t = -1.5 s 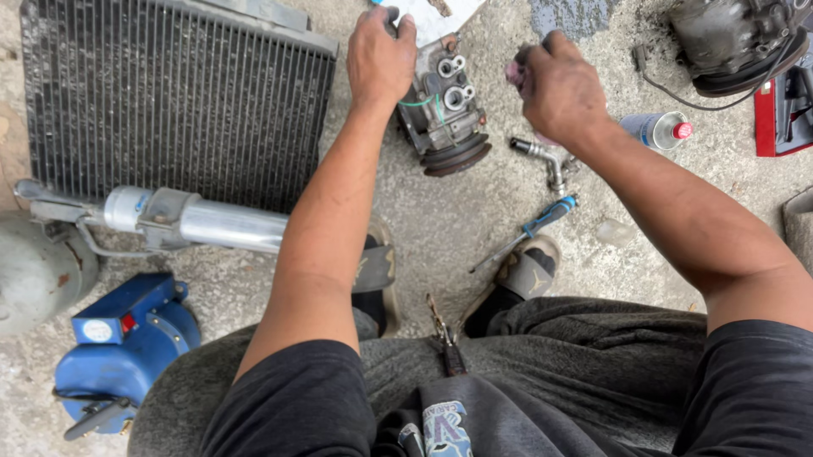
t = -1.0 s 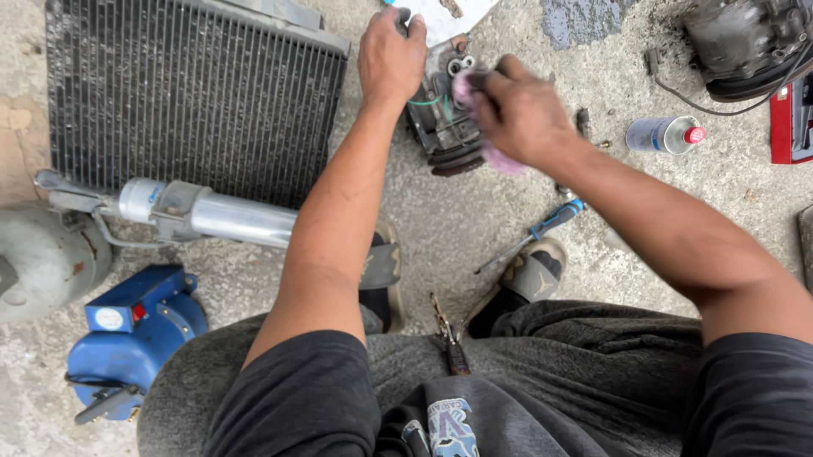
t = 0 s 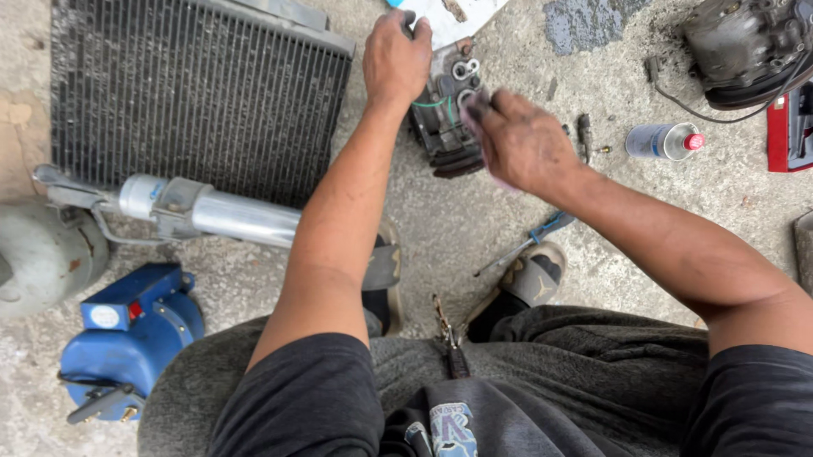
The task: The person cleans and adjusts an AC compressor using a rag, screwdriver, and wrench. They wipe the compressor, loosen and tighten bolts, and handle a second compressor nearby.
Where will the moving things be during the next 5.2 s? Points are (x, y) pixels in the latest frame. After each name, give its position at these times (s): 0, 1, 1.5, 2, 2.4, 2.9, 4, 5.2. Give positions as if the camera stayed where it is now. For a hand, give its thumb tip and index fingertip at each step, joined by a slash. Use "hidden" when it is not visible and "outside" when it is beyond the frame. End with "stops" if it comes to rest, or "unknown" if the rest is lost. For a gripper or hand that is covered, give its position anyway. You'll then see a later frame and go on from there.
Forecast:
silver AC compressor with green wire: (448, 114) (460, 102) (470, 97) (473, 96) (470, 98) (475, 105) (497, 104) (493, 122)
round rag, pink with a blue and yellow side: (483, 140) (480, 91) (492, 89) (517, 113) (493, 93) (503, 98) (607, 129) (518, 50)
left hand: (423, 19)/(408, 17) (441, 5)/(426, 3) (454, 1)/(437, 1) outside (455, 2)/(440, 0) (461, 11)/(444, 9) (478, 5)/(461, 4) (472, 25)/(457, 24)
right hand: (479, 131)/(476, 103) (499, 116)/(490, 78) (509, 111)/(499, 68) (512, 87)/(507, 66) (507, 109)/(491, 73) (515, 123)/(505, 84) (584, 110)/(589, 72) (555, 75)/(518, 63)

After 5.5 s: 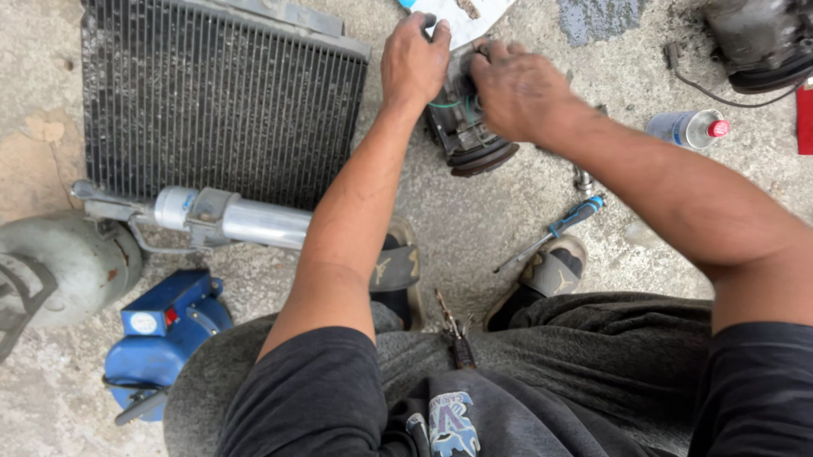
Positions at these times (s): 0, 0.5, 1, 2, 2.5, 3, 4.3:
round rag, pink with a blue and yellow side: (531, 98) (599, 162) (550, 200) stops
left hand: (442, 22)/(428, 19) (464, 29)/(433, 42) (455, 92)/(474, 55) (440, 90)/(459, 82) (453, 90)/(473, 79) (452, 91)/(475, 77) (448, 97)/(466, 86)
right hand: (485, 90)/(483, 65) (568, 132)/(544, 126) (452, 190)/(496, 165) (475, 176)/(488, 161) (512, 153)/(465, 158) (497, 154)/(459, 166) (505, 154)/(455, 165)

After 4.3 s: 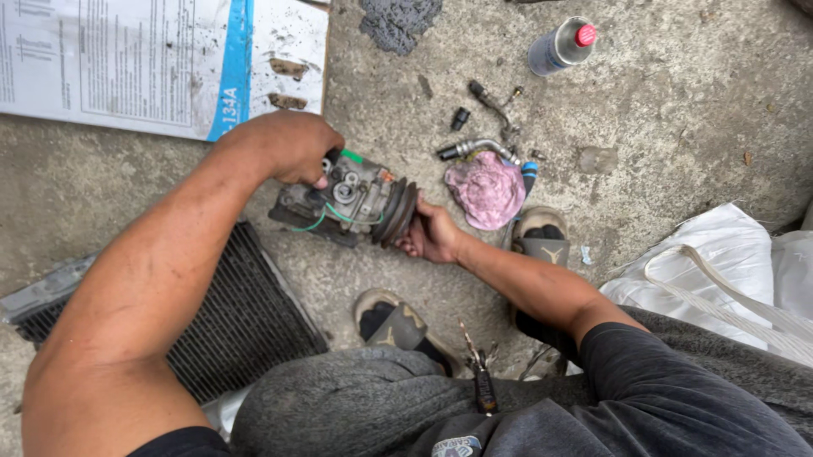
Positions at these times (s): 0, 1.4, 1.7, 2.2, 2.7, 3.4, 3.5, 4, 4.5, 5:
round rag, pink with a blue and yellow side: (485, 189) (485, 189) (485, 189) (485, 189) (485, 189) (485, 189) (485, 189) (485, 189) (484, 209) (486, 198)
left hand: (319, 188)/(331, 163) (326, 186)/(333, 162) (328, 189)/(331, 163) (326, 193)/(329, 166) (328, 192)/(328, 165) (321, 198)/(323, 178) (324, 200)/(325, 172) (329, 203)/(327, 177) (316, 164)/(276, 89) (339, 340)/(296, 274)
right hand: (414, 181)/(380, 221) (421, 192)/(397, 208) (417, 189)/(389, 213) (418, 193)/(390, 232) (423, 189)/(401, 225) (397, 231)/(396, 205) (407, 206)/(388, 231) (415, 191)/(399, 244) (448, 195)/(478, 212) outside

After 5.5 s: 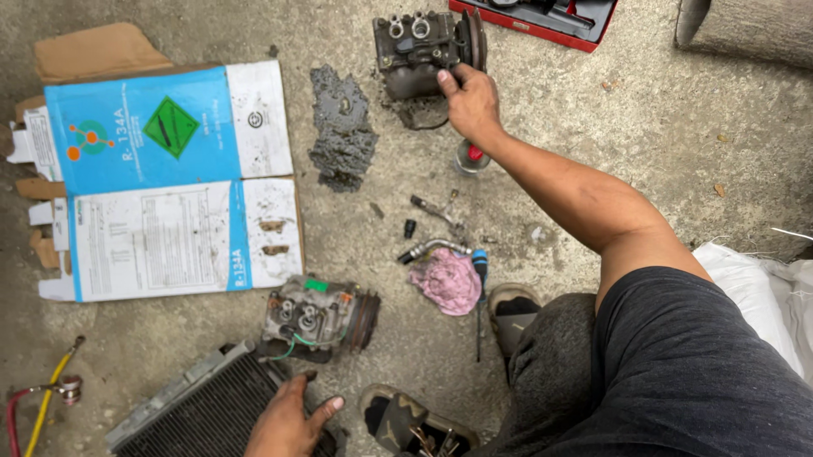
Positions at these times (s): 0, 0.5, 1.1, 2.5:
dark greasy AC compressor: (428, 53) (426, 79) (435, 66) (437, 52)
left hand: (338, 402)/(306, 376) (340, 375)/(303, 353) (334, 391)/(300, 365) (337, 408)/(310, 379)
right hand: (436, 72)/(450, 85) (421, 112)/(441, 117) (458, 123)/(478, 97) (487, 73)/(483, 21)

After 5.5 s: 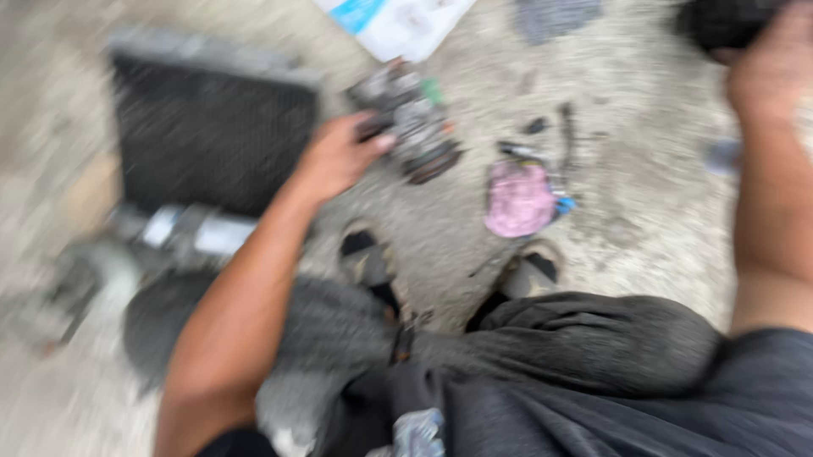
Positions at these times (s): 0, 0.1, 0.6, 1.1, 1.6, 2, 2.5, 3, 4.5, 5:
dark greasy AC compressor: hidden (724, 28) (735, 15) (731, 11) (748, 12) (752, 5) hidden hidden hidden hidden
blue-handled screwdriver: (559, 209) (559, 209) (559, 209) (559, 209) (559, 209) (559, 209) (559, 209) (559, 209) (415, 218) (419, 216)
left hand: (387, 144)/(384, 130) (383, 146)/(382, 131) (367, 157)/(372, 147) (378, 153)/(381, 142) (377, 159)/(380, 147) (376, 162)/(379, 148) (379, 164)/(374, 143) (426, 196)/(422, 172) (439, 244)/(430, 212) (440, 242)/(437, 207)

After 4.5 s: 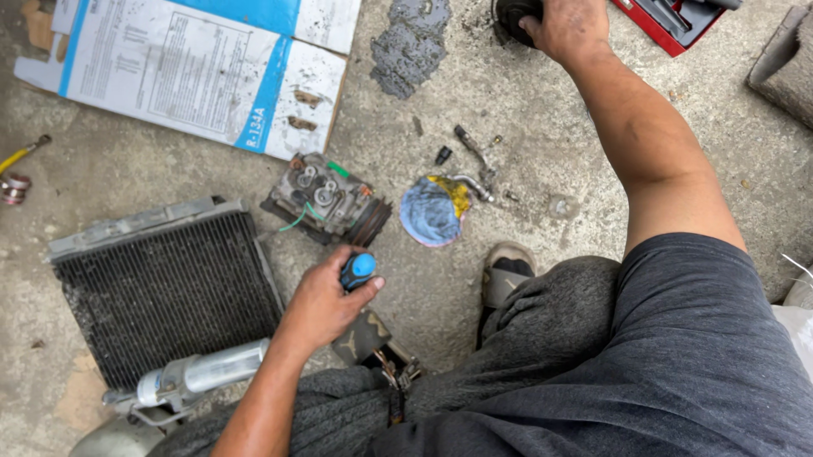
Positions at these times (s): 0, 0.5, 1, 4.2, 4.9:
dark greasy AC compressor: hidden hidden (513, 16) (504, 95) (504, 95)
blue-handled screwdriver: (360, 270) (363, 267) (363, 263) (526, 47) (604, 32)
black wrench: hidden hidden hidden (696, 80) (664, 80)
left hand: (381, 282)/(365, 259) (380, 280)/(367, 252) (366, 268)/(356, 243) (595, 45)/(570, 36) (628, 53)/(610, 34)

